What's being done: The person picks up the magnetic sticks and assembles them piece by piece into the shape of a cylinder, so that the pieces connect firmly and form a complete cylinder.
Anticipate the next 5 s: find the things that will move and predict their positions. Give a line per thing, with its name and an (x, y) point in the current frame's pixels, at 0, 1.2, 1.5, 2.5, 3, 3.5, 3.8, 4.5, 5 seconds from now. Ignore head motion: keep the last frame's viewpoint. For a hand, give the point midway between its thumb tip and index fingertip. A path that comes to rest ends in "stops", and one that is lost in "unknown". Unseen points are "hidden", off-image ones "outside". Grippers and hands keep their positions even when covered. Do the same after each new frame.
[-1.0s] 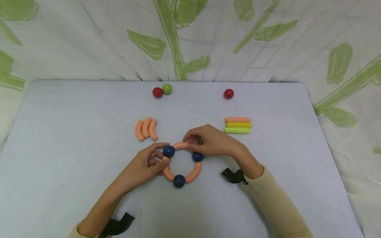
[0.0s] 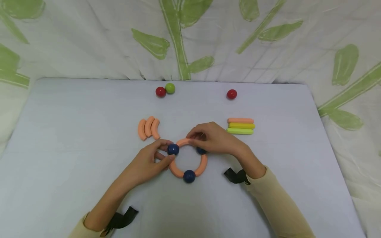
peach straight magnetic stick: (240, 120) (240, 120) (239, 120) (237, 119) (237, 112) (230, 121) (222, 133) (213, 137) (210, 138)
right hand: (186, 142) (201, 126) (222, 122) (233, 120) (235, 113) (226, 122) (220, 135) (210, 141) (207, 141)

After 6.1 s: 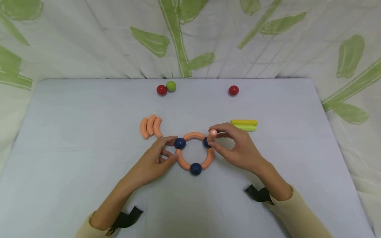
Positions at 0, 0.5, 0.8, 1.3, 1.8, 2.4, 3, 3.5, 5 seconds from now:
light green magnetic stick: (245, 128) (245, 128) (245, 128) (240, 129) (240, 131) (240, 134) (252, 130) (227, 158) (199, 167)
left hand: (175, 148) (175, 148) (175, 148) (175, 148) (175, 148) (175, 148) (174, 148) (173, 149) (175, 163)
right hand: (209, 139) (215, 138) (229, 132) (235, 132) (238, 133) (238, 134) (248, 133) (225, 159) (195, 171)

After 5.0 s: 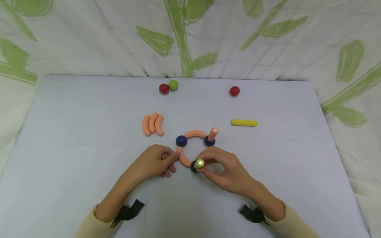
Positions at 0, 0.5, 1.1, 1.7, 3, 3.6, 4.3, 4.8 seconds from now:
yellow magnetic stick: (244, 123) (244, 123) (244, 123) (244, 123) (241, 123) (242, 126) (231, 141) (214, 148)
right hand: (196, 169) (196, 169) (197, 169) (202, 166) (238, 124) (239, 127) (229, 147) (212, 154)

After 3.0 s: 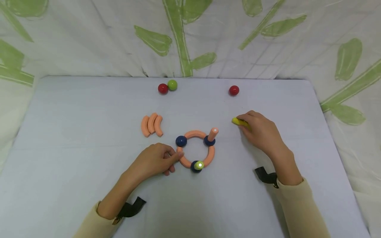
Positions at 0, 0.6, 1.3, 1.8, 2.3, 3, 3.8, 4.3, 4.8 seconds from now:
yellow magnetic stick: (240, 122) (242, 126) (231, 141) (214, 149) (194, 144) (177, 135) stops
right hand: (237, 124) (239, 126) (229, 147) (212, 154) (191, 149) (174, 139) (175, 138) (176, 137) (184, 137)

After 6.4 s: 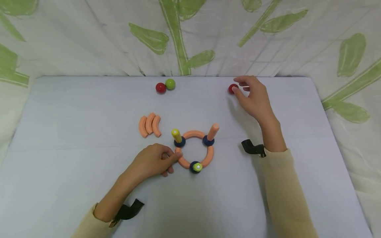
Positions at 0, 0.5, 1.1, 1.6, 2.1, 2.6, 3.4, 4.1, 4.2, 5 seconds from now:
red magnetic ball: (233, 89) (233, 90) (233, 91) (232, 91) (233, 92) (232, 90) (232, 89) (225, 108) (222, 113) (217, 128)
right hand: (232, 85) (231, 89) (228, 91) (228, 90) (228, 89) (228, 89) (228, 89) (220, 109) (219, 115) (214, 135)

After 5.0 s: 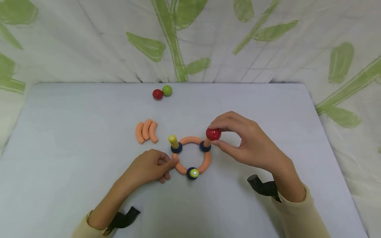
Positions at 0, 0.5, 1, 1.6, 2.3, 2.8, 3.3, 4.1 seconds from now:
right hand: (210, 140) (209, 140) (208, 141) (207, 140) (206, 140) (205, 140) (211, 135) (191, 97)

